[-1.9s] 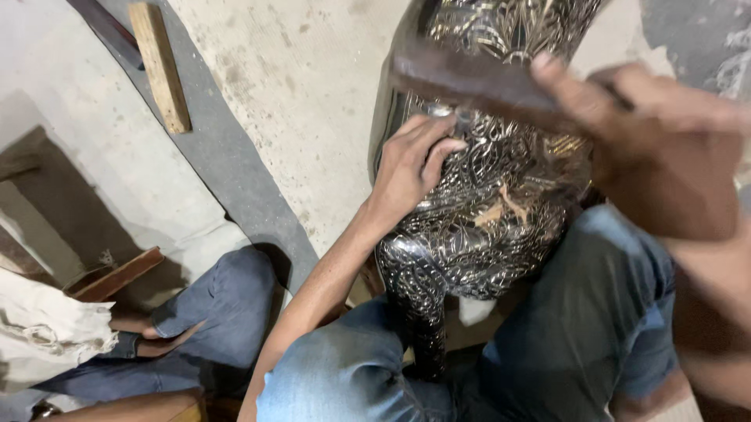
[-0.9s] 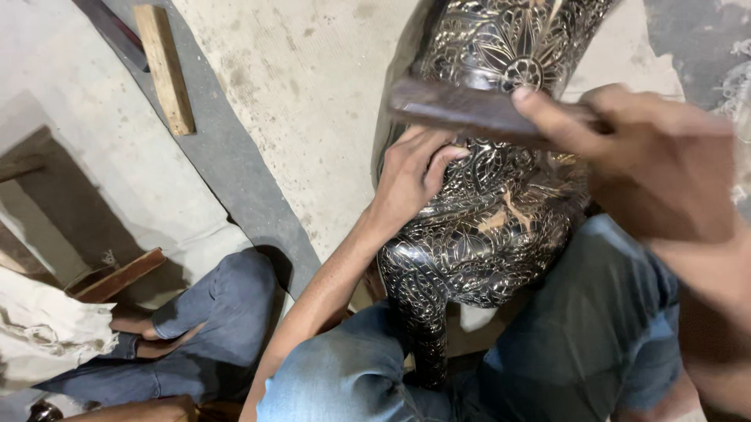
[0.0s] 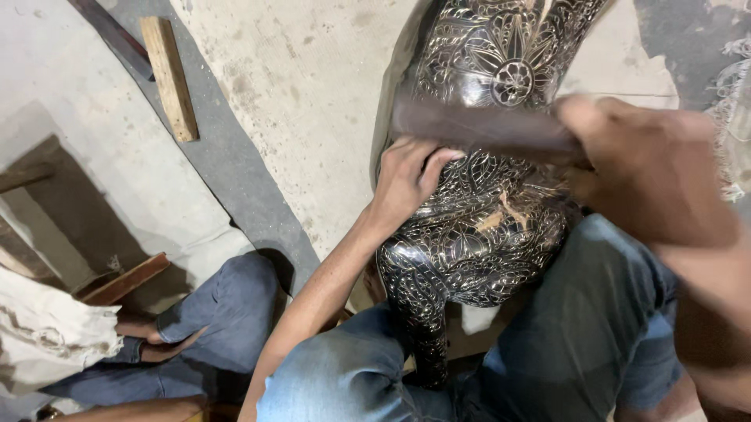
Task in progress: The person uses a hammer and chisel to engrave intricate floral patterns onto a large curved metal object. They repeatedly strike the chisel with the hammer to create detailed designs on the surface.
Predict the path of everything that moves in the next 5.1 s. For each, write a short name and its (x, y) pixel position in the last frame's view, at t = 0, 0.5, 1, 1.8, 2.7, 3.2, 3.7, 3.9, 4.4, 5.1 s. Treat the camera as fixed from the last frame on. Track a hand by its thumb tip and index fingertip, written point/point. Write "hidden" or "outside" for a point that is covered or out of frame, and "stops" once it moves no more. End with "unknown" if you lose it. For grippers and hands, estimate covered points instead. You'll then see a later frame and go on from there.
dark wooden mallet stick: (499, 130) (547, 111) (513, 141) (530, 126) (537, 113) (515, 125) (518, 115) (514, 110) (505, 119) (512, 98)
small metal chisel: (462, 136) (476, 138) hidden hidden (477, 140) (476, 141) (475, 142) (475, 142) (465, 138) (452, 132)
left hand: (456, 155)/(457, 149) (468, 164)/(473, 134) (461, 167)/(467, 157) (463, 169)/(474, 141) (458, 160)/(471, 138) (452, 158)/(471, 137) (457, 157)/(471, 139) (447, 158)/(468, 134) (456, 158)/(468, 139) (454, 152)/(452, 125)
right hand: (558, 145)/(562, 108) (571, 136)/(583, 130) (572, 157)/(583, 142) (567, 150)/(582, 133) (549, 139)/(577, 137) (554, 147)/(578, 136) (546, 137)/(569, 135) (545, 141)/(569, 134) (543, 140)/(570, 134) (563, 116)/(584, 118)

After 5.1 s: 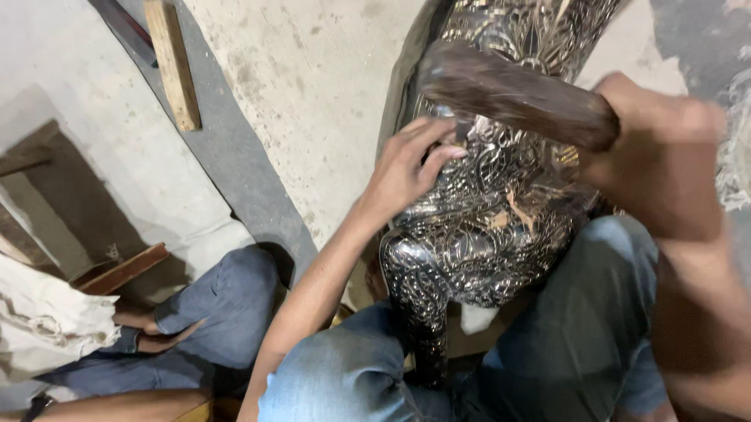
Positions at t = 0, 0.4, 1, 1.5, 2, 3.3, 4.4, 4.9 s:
dark wooden mallet stick: (526, 97) (531, 71) (493, 104) (491, 109) (557, 82) (515, 88) (522, 97) (590, 73)
right hand: (577, 118)/(598, 120) (566, 96)/(592, 95) (536, 130)/(552, 109) (547, 126)/(559, 115) (549, 133)/(566, 118) (569, 110)/(563, 80) (583, 117)/(585, 108) (589, 127)/(587, 113)

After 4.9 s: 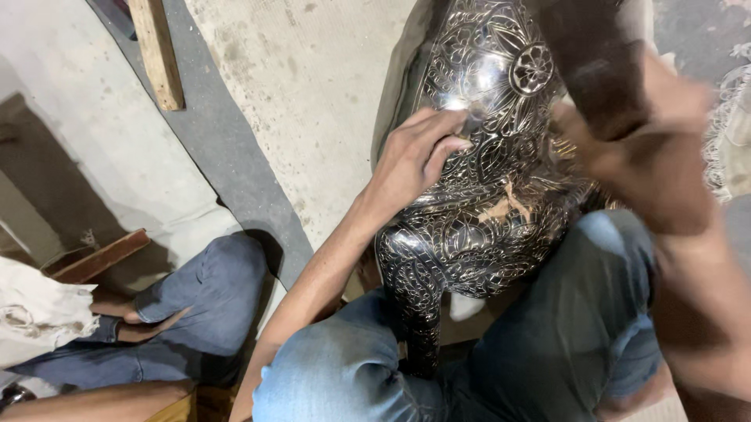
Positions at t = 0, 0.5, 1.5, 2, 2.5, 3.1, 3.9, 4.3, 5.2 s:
dark wooden mallet stick: (596, 64) (517, 87) (493, 107) (489, 99) (504, 82) (484, 91) (474, 108) (494, 67) (491, 71)
small metal chisel: (468, 123) (468, 119) (458, 129) (453, 135) (452, 127) (449, 130) stops
left hand: (462, 143)/(465, 115) (461, 142)/(464, 116) (454, 146)/(459, 134) (454, 146)/(454, 128) (448, 146)/(451, 125) (447, 143)/(449, 124) (443, 142)/(446, 122) stops
right hand: (591, 120)/(591, 106) (578, 109)/(589, 107) (571, 118)/(573, 105) (562, 115)/(560, 108) (565, 135)/(584, 102) (556, 102)/(562, 102) (546, 109)/(559, 104) (560, 96)/(554, 95) (555, 105)/(561, 103)

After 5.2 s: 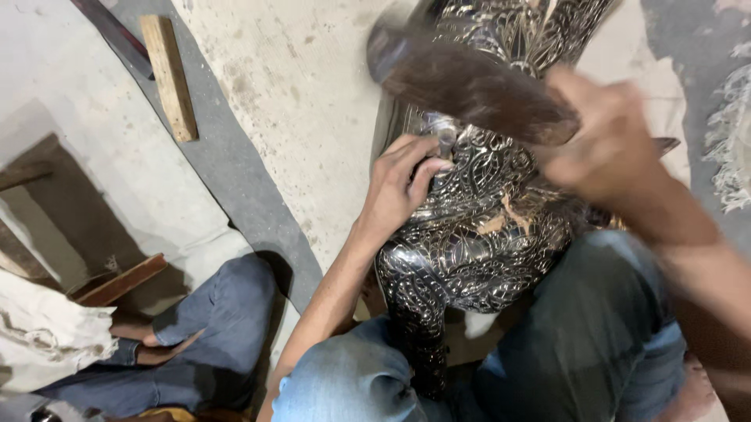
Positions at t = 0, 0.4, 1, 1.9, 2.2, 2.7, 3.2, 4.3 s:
dark wooden mallet stick: (481, 89) (475, 74) (462, 119) (474, 106) (487, 71) (610, 74) (503, 142) (498, 129)
left hand: (441, 163)/(441, 142) (441, 162)/(442, 142) (439, 162)/(443, 148) (440, 159)/(441, 135) (443, 161)/(443, 138) (456, 174)/(456, 141) (455, 173)/(459, 160) (452, 171)/(461, 145)
right hand: (546, 118)/(552, 115) (554, 122)/(550, 109) (537, 122)/(540, 129) (548, 119)/(563, 119) (540, 117)/(539, 122) (541, 136)/(556, 131) (566, 160)/(549, 105) (569, 144)/(532, 104)

